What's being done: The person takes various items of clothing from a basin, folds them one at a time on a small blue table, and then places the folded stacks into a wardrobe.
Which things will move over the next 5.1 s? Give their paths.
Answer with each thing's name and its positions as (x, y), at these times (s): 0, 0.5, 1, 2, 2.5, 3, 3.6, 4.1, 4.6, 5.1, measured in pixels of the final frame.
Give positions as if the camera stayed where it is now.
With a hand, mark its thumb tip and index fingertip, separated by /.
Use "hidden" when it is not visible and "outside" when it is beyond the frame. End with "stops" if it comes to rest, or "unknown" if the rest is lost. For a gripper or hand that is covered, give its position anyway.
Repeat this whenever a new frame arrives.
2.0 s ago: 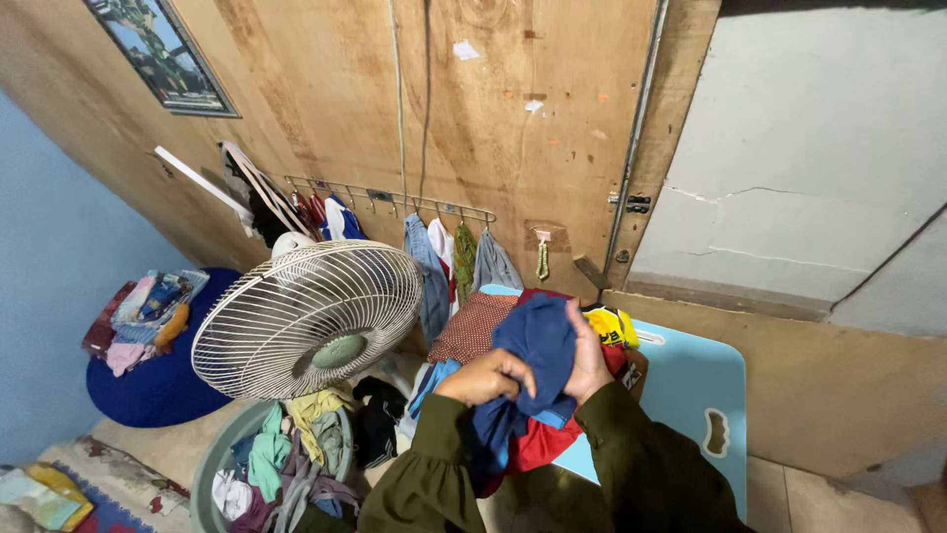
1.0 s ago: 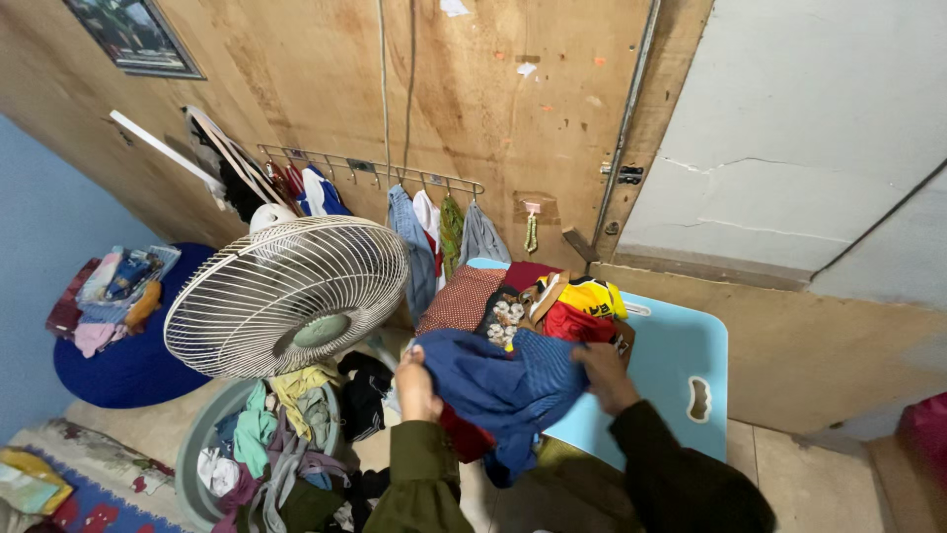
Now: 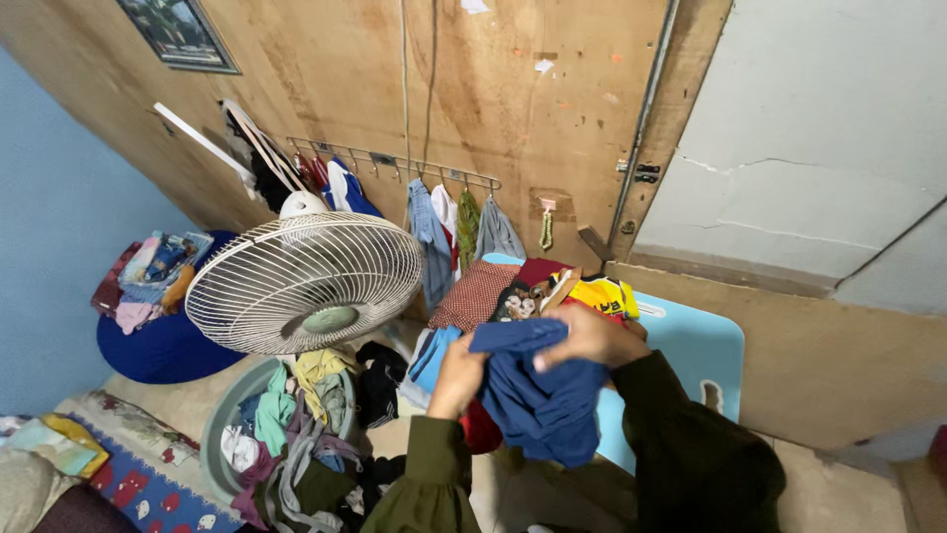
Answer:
navy blue shirt with light blue trim: (540, 388) (543, 386) (563, 383) (586, 402) (580, 397) (604, 375) (594, 391) (620, 392) (623, 380) (609, 375)
left hand: (493, 342)/(503, 331) (500, 330)/(506, 319) (543, 356)/(535, 340) (556, 347)/(575, 345) (565, 348)/(567, 332) (552, 377)/(542, 355) (589, 341)/(596, 341) (572, 344)/(580, 340) (589, 380)/(588, 359) (584, 338)/(589, 332)
right hand: (546, 361)/(536, 340) (554, 353)/(545, 333) (593, 327)/(589, 310) (592, 346)/(587, 349) (623, 326)/(602, 340) (786, 271)/(776, 271) (643, 358)/(667, 313) (645, 360)/(628, 338) (669, 318)/(652, 318) (635, 359)/(627, 345)

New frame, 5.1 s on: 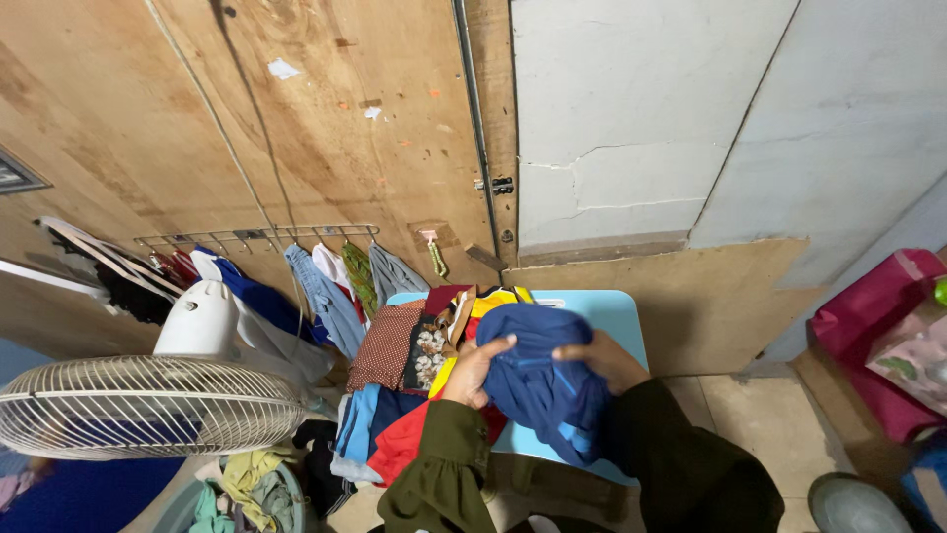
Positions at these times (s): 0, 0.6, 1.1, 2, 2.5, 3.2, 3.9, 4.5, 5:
navy blue shirt with light blue trim: (539, 376) (540, 389) (540, 393) (537, 396) (538, 394) (537, 388) (537, 391) (556, 370) (648, 346)
left hand: (508, 346)/(513, 338) (500, 337)/(515, 333) (534, 368)/(530, 348) (505, 343)/(519, 345) (487, 343)/(509, 343) (493, 354)/(495, 355) (438, 349)/(424, 362) (493, 354)/(471, 338) (507, 315)/(514, 295)
right hand: (558, 356)/(551, 343) (558, 348)/(554, 348) (546, 351)/(559, 362) (570, 339)/(572, 340) (608, 348)/(605, 348) (613, 313)/(598, 312) (643, 297)/(645, 297) (601, 318)/(589, 306) (865, 256)/(839, 234)

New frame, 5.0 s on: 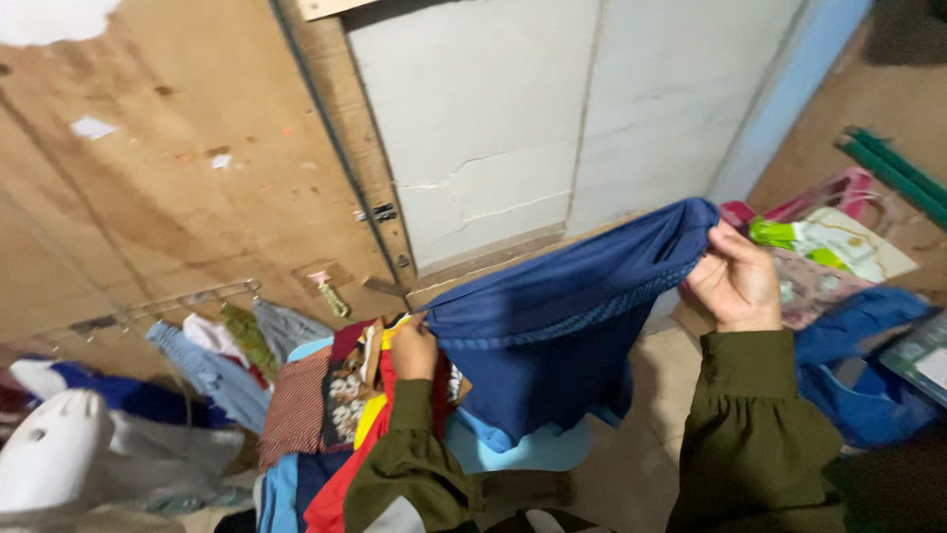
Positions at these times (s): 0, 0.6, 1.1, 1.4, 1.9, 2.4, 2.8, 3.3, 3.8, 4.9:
navy blue shirt with light blue trim: (555, 335) (564, 337) (538, 364) (542, 360) (559, 338) (465, 366) (366, 304) (359, 342) (384, 389) (402, 352)
left hand: (422, 326)/(426, 305) (396, 311)/(399, 299) (520, 311)/(505, 283) (532, 340)/(522, 314) (399, 350)/(395, 341) (260, 392)/(247, 368) (65, 286)/(25, 254) (158, 494)/(151, 484) (302, 512)/(292, 479) (220, 413)/(223, 408)
right hand: (715, 227)/(693, 209) (766, 255)/(767, 229) (585, 310)/(600, 256) (534, 297)/(529, 296) (676, 173)/(679, 177) (673, 199)/(675, 196) (543, 154)/(537, 146) (563, 280)/(558, 278) (536, 358)/(535, 353) (536, 268)/(531, 261)

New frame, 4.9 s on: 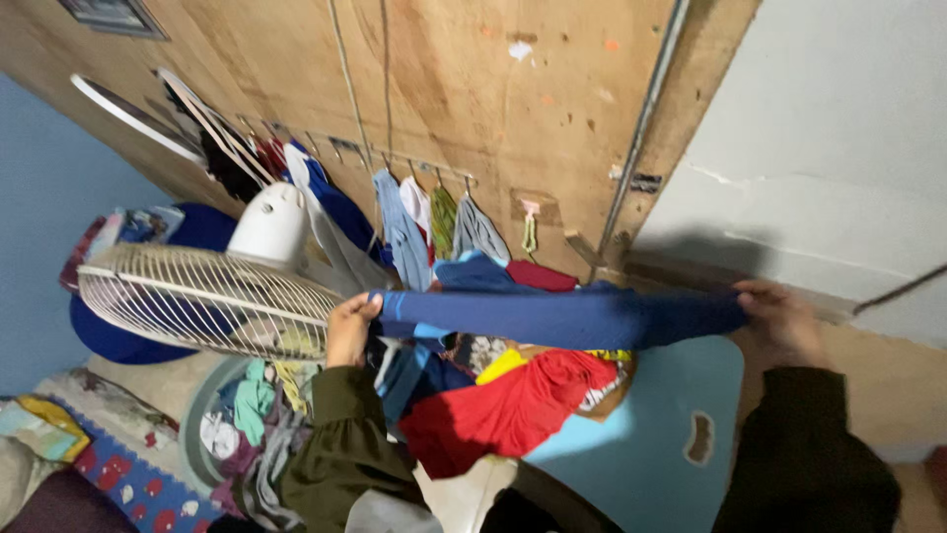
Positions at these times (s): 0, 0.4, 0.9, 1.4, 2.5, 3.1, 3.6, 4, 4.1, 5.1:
navy blue shirt with light blue trim: (547, 318) (588, 269) (540, 321) (545, 330) (546, 353) (536, 368) (563, 353) (571, 363) (577, 371) (572, 352)
left hand: (380, 299)/(383, 295) (404, 209)/(405, 207) (374, 363)/(385, 358) (386, 365)/(380, 376) (420, 420)/(413, 386) (427, 406)/(427, 406) (432, 385)/(422, 371) (480, 301)/(469, 292) (491, 282)/(475, 277) (471, 268)/(476, 247)
right hand: (737, 296)/(732, 285) (830, 234)/(824, 225) (737, 386)/(730, 370) (740, 377)/(746, 363) (496, 344)/(499, 321) (515, 330)/(516, 327) (557, 390)/(550, 374) (653, 326)/(659, 310) (656, 330)/(665, 312) (707, 304)/(709, 289)

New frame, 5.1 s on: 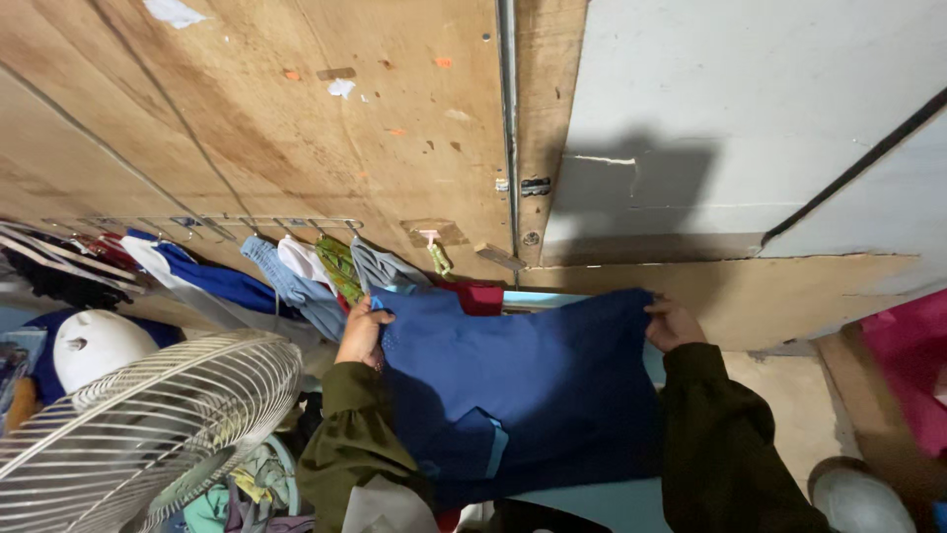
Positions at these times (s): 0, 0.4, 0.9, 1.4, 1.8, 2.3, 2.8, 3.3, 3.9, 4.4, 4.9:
navy blue shirt with light blue trim: (518, 388) (518, 392) (512, 389) (504, 421) (507, 433) (512, 443) (492, 447) (505, 443) (499, 426) (504, 429) (526, 452)
left hand: (391, 318)/(392, 293) (385, 323)/(389, 291) (376, 310)/(378, 284) (390, 445)/(396, 432) (403, 450)/(399, 449) (381, 390)/(394, 363) (331, 450)/(326, 446) (369, 463)/(371, 470) (400, 433)/(409, 419) (403, 446)/(415, 426) (416, 465)/(426, 442)
right hand: (646, 304)/(646, 287) (635, 291)/(623, 296) (641, 310)/(631, 303) (645, 402)/(634, 386) (444, 450)/(437, 414) (449, 448)/(429, 431) (394, 514)/(386, 455) (400, 480)/(390, 441) (605, 400)/(629, 386) (612, 413)/(631, 408) (654, 438)/(677, 410)

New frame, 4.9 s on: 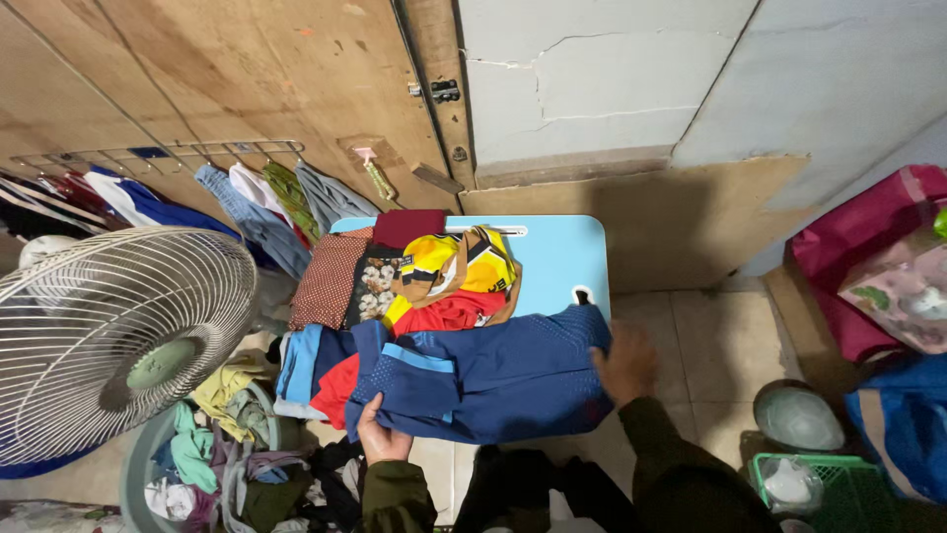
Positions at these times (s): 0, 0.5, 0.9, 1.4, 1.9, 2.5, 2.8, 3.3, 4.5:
navy blue shirt with light blue trim: (481, 378) (484, 383) (543, 374) (550, 375) (572, 375) (577, 379) (586, 380) (576, 372) (583, 367)
left hand: (378, 396)/(388, 378) (416, 408)/(414, 385) (568, 418)/(552, 377) (494, 359)/(506, 330) (524, 372)/(521, 347) (520, 361)/(514, 341) (509, 364)/(506, 339) (553, 406)/(531, 374) (549, 389)/(541, 339)
right hand: (593, 350)/(612, 324) (524, 370)/(535, 339) (584, 348)/(556, 360) (583, 342)/(573, 352) (609, 329)/(599, 339) (615, 345)/(606, 354) (640, 351)/(642, 338) (621, 365)/(636, 362) (566, 366)/(553, 353)

